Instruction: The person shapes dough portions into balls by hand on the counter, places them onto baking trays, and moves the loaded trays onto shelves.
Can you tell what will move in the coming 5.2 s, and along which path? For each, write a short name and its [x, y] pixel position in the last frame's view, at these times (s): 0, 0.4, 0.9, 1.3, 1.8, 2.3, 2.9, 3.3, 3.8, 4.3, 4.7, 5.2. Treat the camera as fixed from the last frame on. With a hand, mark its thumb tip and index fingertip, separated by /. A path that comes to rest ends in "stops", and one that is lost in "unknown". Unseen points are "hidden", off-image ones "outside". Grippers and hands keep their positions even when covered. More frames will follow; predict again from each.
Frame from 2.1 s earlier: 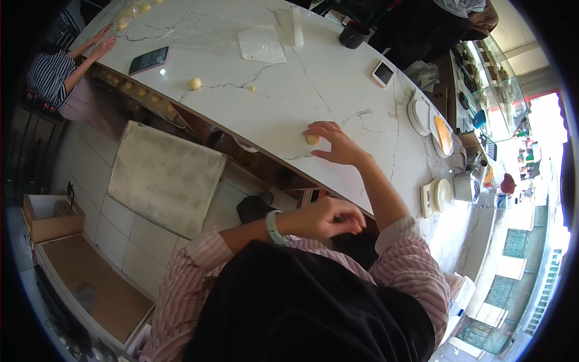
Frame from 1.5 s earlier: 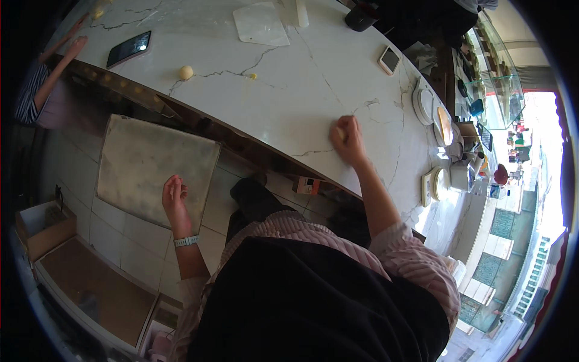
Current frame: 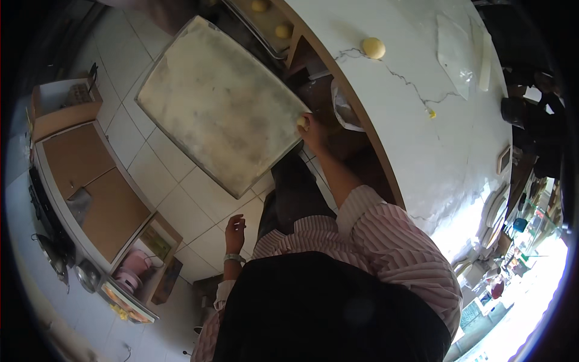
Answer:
yellow dough ball: [373, 48] [373, 48] [415, 122] [431, 166] [440, 202] [439, 187] [284, 140] stops
left hand: [243, 217]/[242, 213] [239, 220]/[239, 219] [238, 182]/[235, 180] [240, 185]/[238, 180] [244, 198]/[242, 195] [242, 179]/[241, 175] [237, 226]/[236, 223] [239, 210]/[240, 211] outside outside unknown
right hand: [296, 126]/[302, 115] [307, 115]/[309, 103] [453, 175]/[457, 171] [430, 162]/[439, 163] [439, 188]/[444, 188] [433, 183]/[457, 177] [281, 142]/[286, 131] [301, 143]/[301, 129] [393, 83]/[416, 63] [400, 53]/[414, 44] [395, 61]/[410, 55] [397, 56]/[400, 60]

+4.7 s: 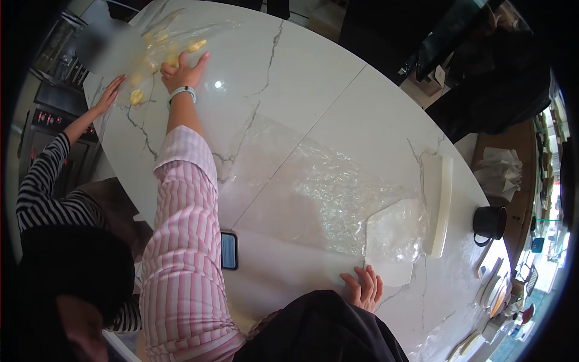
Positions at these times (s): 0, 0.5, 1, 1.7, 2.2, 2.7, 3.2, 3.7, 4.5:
yellow dough portion: [196, 45] [194, 46] [306, 54] [349, 298] [352, 360] outside hidden hidden hidden
yellow dough portion: [171, 61] [164, 60] [257, 36] [316, 284] [316, 360] outside outside outside outside
left hand: [208, 54]/[181, 49] [194, 47]/[182, 44] [274, 57]/[272, 43] [310, 279]/[310, 263] [319, 335]/[315, 325] outside outside outside outside
right hand: [333, 288]/[346, 275] [334, 280]/[339, 281] [329, 282]/[341, 274] [325, 280]/[339, 269] [363, 293]/[364, 287] outside/[371, 353] [413, 335]/[419, 329] [398, 343]/[404, 341] [390, 336]/[396, 336]

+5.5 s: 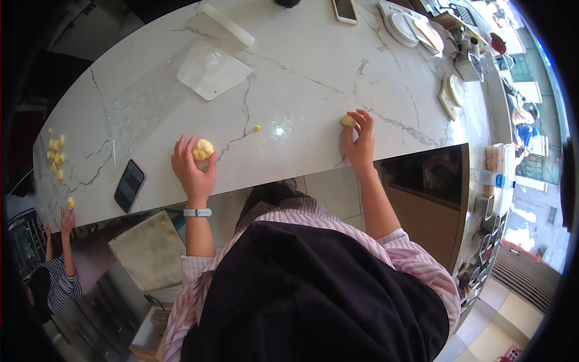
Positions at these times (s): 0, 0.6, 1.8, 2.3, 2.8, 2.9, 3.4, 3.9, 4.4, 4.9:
yellow dough portion: [348, 121] [326, 130] [312, 139] [305, 131] [305, 129] [305, 128] [304, 126] [295, 131] [285, 150] [206, 231]
yellow dough portion: [203, 150] [205, 152] [205, 152] [205, 152] [205, 152] [205, 152] [205, 152] [205, 152] [205, 152] [307, 114]
left hand: [216, 152]/[197, 137] [208, 153]/[188, 146] [190, 152]/[183, 150] [189, 150]/[183, 149] [191, 149]/[187, 148] [190, 149]/[187, 147] [190, 148]/[186, 146] [191, 150]/[184, 147] [289, 151]/[289, 139] [194, 237]/[191, 234]
right hand: [346, 121]/[358, 107] [318, 125]/[321, 118] [306, 127]/[309, 121] [301, 136]/[316, 106] [312, 100]/[318, 93] [286, 106]/[290, 97] [296, 101]/[309, 85] [287, 126]/[290, 118] [333, 122]/[336, 115] [305, 114]/[309, 105]

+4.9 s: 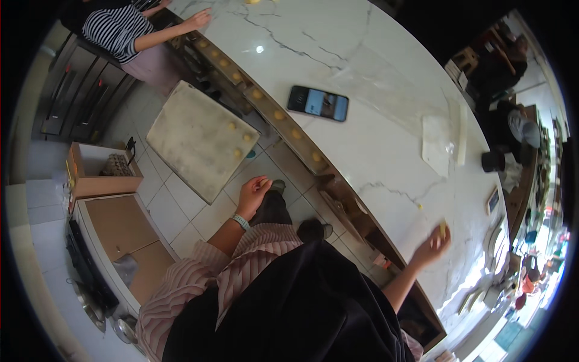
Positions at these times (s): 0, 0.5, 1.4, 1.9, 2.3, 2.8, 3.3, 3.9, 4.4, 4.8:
yellow dough portion: [292, 195] [213, 170] [227, 166] stops
yellow dough portion: [443, 230] hidden hidden hidden [433, 247] [431, 248] [429, 248] [212, 191] stops
left hand: [269, 182]/[267, 175] [219, 174]/[214, 170] [242, 193]/[233, 185] [279, 198]/[277, 188] [274, 197]/[273, 189] [358, 191]/[359, 185] [424, 249]/[435, 243] [218, 188]/[212, 185] [221, 189]/[208, 183] [225, 150]/[219, 148]
right hand: [436, 226]/[443, 225] [437, 243]/[440, 249] [446, 243]/[449, 246] [438, 224]/[445, 223] [430, 235]/[447, 232] [436, 224]/[444, 224] [437, 256]/[443, 256] [449, 250]/[451, 251] [446, 245]/[448, 246] [428, 233]/[431, 233]

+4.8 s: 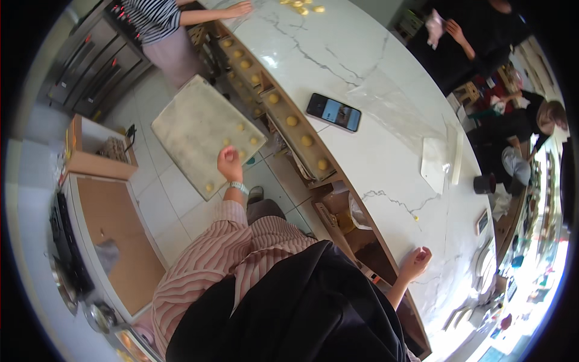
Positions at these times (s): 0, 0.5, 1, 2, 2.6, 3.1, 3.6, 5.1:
yellow dough portion: hidden hidden hidden hidden hidden [435, 254] hidden [395, 176]
yellow dough portion: hidden [309, 14] [299, 21] [439, 234] [424, 244] [396, 210] [398, 211] [399, 205]
left hand: [236, 147]/[231, 144] [319, 21]/[309, 12] [307, 15]/[304, 12] [421, 249]/[428, 248] [413, 261]/[416, 258] [398, 221]/[404, 207] [393, 223]/[411, 202] [383, 179]/[391, 170]
right hand: [420, 247]/[423, 247] [414, 229]/[416, 231] [416, 237]/[417, 240] [436, 239]/[440, 240] [421, 246]/[425, 249] [432, 244]/[437, 246] [427, 230]/[433, 230] [401, 219]/[408, 211]

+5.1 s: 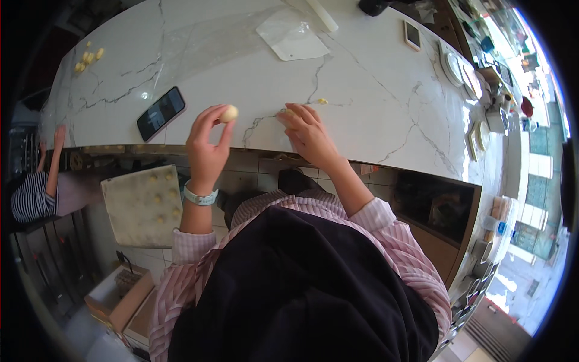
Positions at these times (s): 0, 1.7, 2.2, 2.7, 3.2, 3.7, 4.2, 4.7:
yellow dough portion: [228, 113] [167, 241] stops
yellow dough portion: [286, 114] hidden [351, 123] [345, 131] [355, 119] [262, 94] [151, 196] hidden
left hand: [233, 120]/[228, 107] [195, 227]/[185, 229] [204, 205]/[194, 203] [155, 184]/[147, 184] [329, 120]/[329, 96] [264, 105]/[257, 86] [150, 190]/[147, 194] [141, 183]/[130, 187]
right hand: [303, 123]/[301, 109] [378, 98]/[382, 96] [351, 118]/[361, 105] [346, 125]/[353, 106] [374, 121]/[385, 108] [385, 120]/[394, 114] [226, 93]/[226, 81] [243, 85]/[247, 79]

